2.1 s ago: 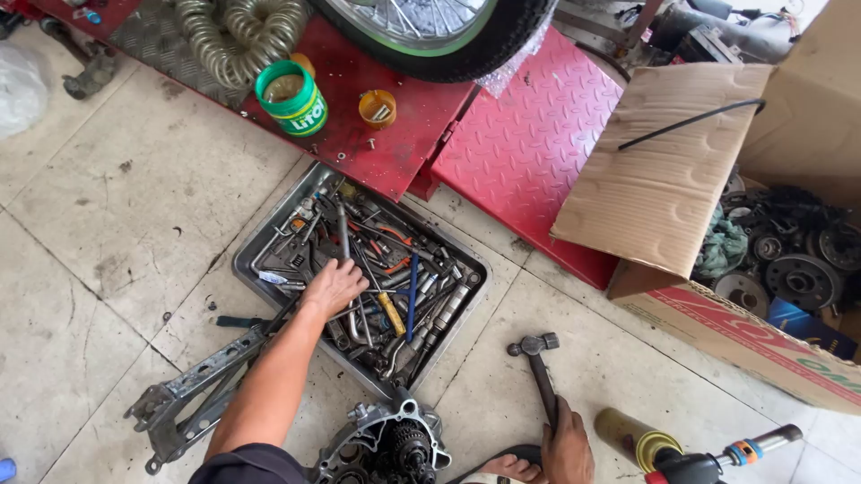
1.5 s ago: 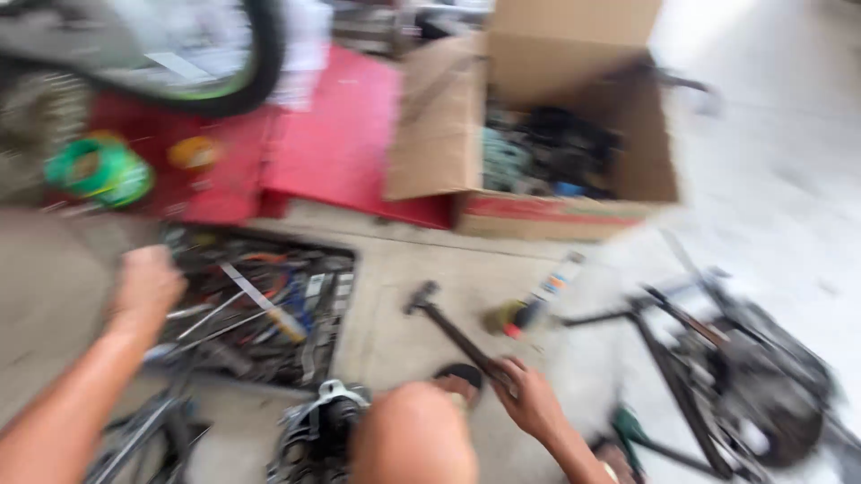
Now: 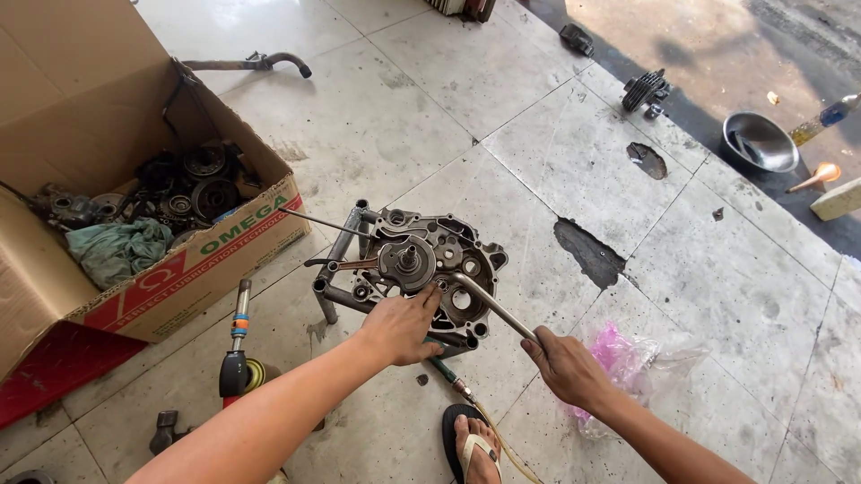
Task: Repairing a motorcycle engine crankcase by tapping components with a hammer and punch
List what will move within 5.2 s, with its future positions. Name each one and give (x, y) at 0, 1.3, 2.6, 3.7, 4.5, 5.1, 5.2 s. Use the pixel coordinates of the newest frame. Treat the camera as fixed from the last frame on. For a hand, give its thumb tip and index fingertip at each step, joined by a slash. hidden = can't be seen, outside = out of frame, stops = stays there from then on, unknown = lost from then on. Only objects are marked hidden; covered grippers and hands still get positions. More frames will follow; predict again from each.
left hand: (439, 348)/(434, 287) (422, 345)/(431, 290) (403, 328)/(424, 299) stops

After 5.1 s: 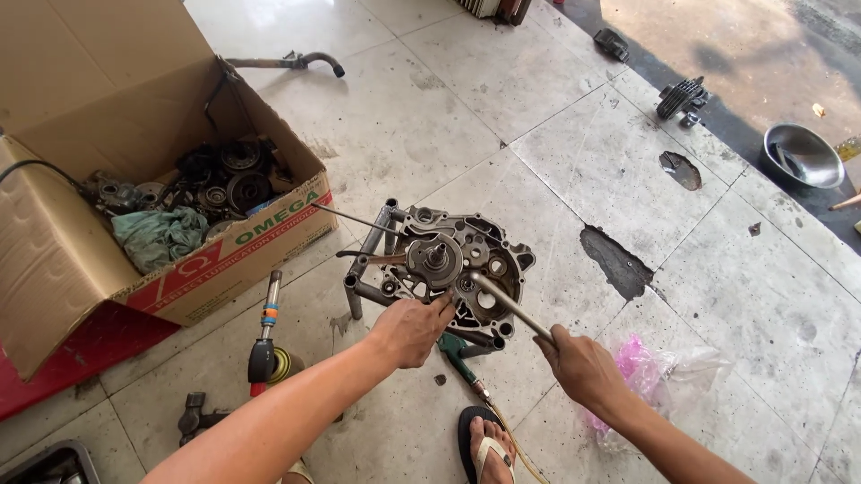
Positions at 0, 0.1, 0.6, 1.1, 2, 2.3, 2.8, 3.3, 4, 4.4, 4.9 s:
L-shaped steel wrench: (525, 319) (525, 312) (528, 324) (521, 321) (535, 317) (519, 313) (526, 317) (527, 318) (534, 312) (538, 317) (549, 309)
left hand: (425, 336)/(449, 300) (427, 334)/(449, 298) (424, 333)/(447, 297) (423, 338)/(447, 301) (423, 336)/(447, 299) (422, 338)/(446, 301) (425, 336)/(447, 300) (423, 340)/(445, 301) (422, 338)/(445, 299) (421, 314)/(427, 306) (422, 310)/(414, 316)
right hand: (539, 340)/(556, 357) (542, 338)/(559, 351) (544, 347)/(558, 358) (534, 341)/(551, 356) (547, 343)/(565, 355) (530, 337)/(548, 354) (543, 344)/(552, 355) (538, 338)/(549, 356) (546, 338)/(558, 354) (550, 343)/(563, 355) (558, 337)/(564, 355)

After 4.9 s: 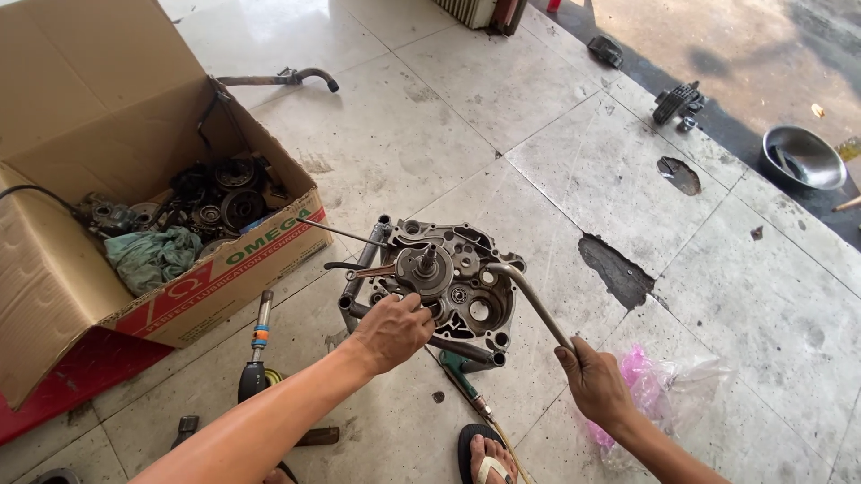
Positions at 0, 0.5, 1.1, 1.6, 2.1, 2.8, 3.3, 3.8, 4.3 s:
L-shaped steel wrench: (549, 320) (546, 323) (518, 343) (489, 335) (482, 323) (484, 322) (489, 332) (491, 329) (493, 319)
engine crankcase half with crankshaft: (449, 284) (445, 289) (423, 291) (402, 284) stops
left hand: (418, 322)/(410, 329) (403, 322)/(398, 327) (379, 322)/(366, 329) (330, 290)/(331, 295) (385, 362)/(392, 317) (380, 341)/(393, 318) (382, 345)/(395, 316) (381, 342)/(393, 315) (377, 332)/(391, 301)
right hand: (558, 350)/(565, 368) (556, 354)/(563, 376) (535, 371)/(545, 386) (513, 363)/(523, 375) (508, 351)/(518, 369) (510, 355)/(518, 369) (513, 359)/(529, 376) (512, 357)/(525, 372) (509, 348)/(513, 365)

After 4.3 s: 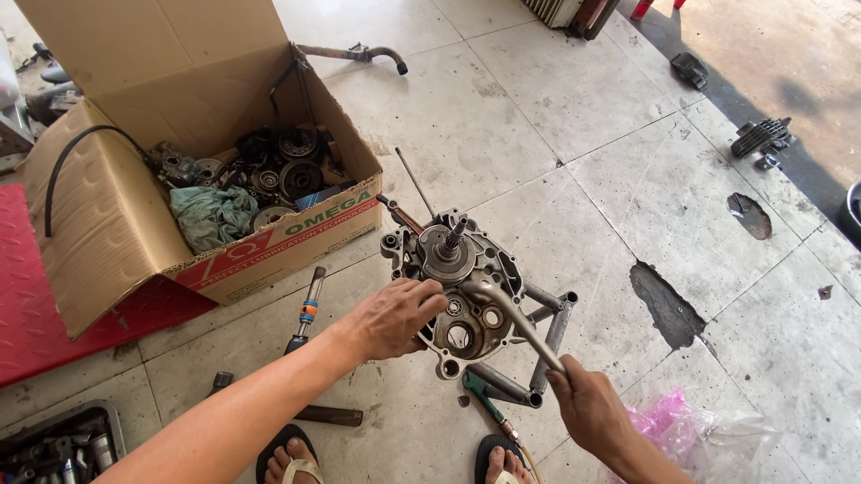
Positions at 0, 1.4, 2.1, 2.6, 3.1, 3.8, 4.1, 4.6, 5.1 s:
left hand: (416, 333)/(437, 305) (413, 332)/(427, 305) (415, 313)/(426, 307) (423, 312)/(422, 317) (418, 313)/(422, 316) (420, 320)/(421, 316) stops

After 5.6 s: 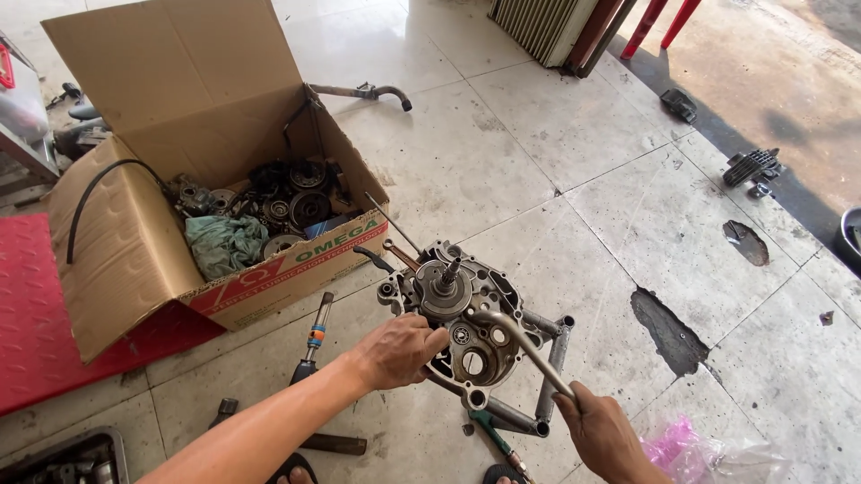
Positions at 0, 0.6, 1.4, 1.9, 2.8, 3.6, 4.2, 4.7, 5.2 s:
L-shaped steel wrench: (543, 364) (526, 364) (562, 348) (555, 375) (503, 246) (513, 332) (568, 364) (489, 407) (487, 397)
engine crankcase half with crankshaft: (457, 320) (459, 322) (453, 323) (436, 326) (447, 325) (435, 332) (435, 321) (442, 330) (441, 327)
left hand: (431, 356)/(430, 344) (424, 356)/(432, 344) (424, 340)/(423, 348) (394, 337)/(388, 341) (412, 339)/(381, 332) (409, 294)/(405, 276) (410, 395)/(409, 342) (379, 367)/(383, 365) (380, 365)/(385, 364)
right hand: (558, 397)/(560, 416) (550, 398)/(555, 417) (580, 386)/(578, 415) (574, 417)/(578, 449) (496, 262)/(487, 289) (503, 343)/(495, 362) (557, 407)/(541, 422) (505, 478)/(504, 424) (488, 465)/(496, 417)

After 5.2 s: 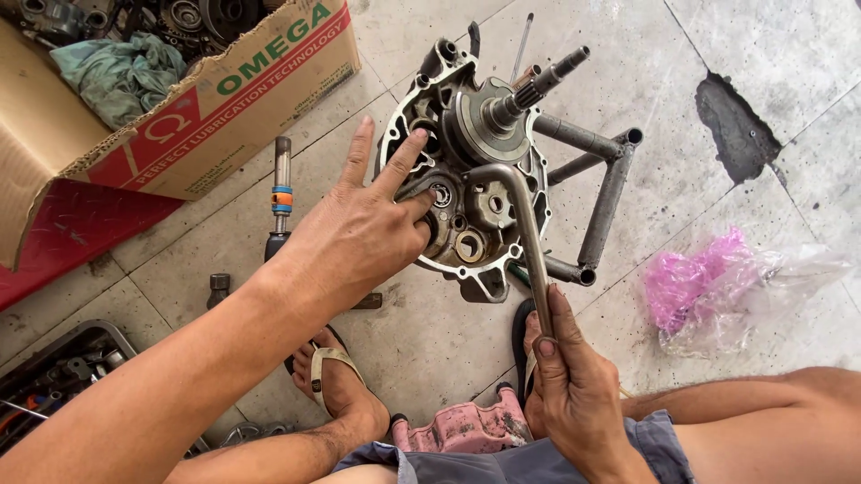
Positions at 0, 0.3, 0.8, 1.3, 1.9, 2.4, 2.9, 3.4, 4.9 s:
L-shaped steel wrench: (535, 266) (581, 256) (520, 257) (525, 255) (531, 251) (514, 248) (541, 244) (539, 260) (501, 273)
engine crankcase half with crankshaft: (467, 177) (464, 179) (460, 176) (462, 179) (460, 183) (460, 180) (456, 184) (452, 184) (450, 189)
left hand: (386, 239)/(392, 238) (378, 241)/(382, 243) (383, 240)/(386, 238) (383, 241)/(388, 238) (379, 242)/(385, 241) (382, 239)/(384, 240) (380, 234)/(380, 234) (381, 225)/(392, 219) (385, 223)/(389, 218)
right hand: (539, 346)/(549, 291) (560, 346)/(595, 295) (531, 335)/(537, 277) (536, 333)/(542, 276) (545, 329)/(548, 273) (536, 327)/(533, 269) (547, 350)/(558, 297) (549, 351)/(564, 293) (521, 359)/(524, 307)

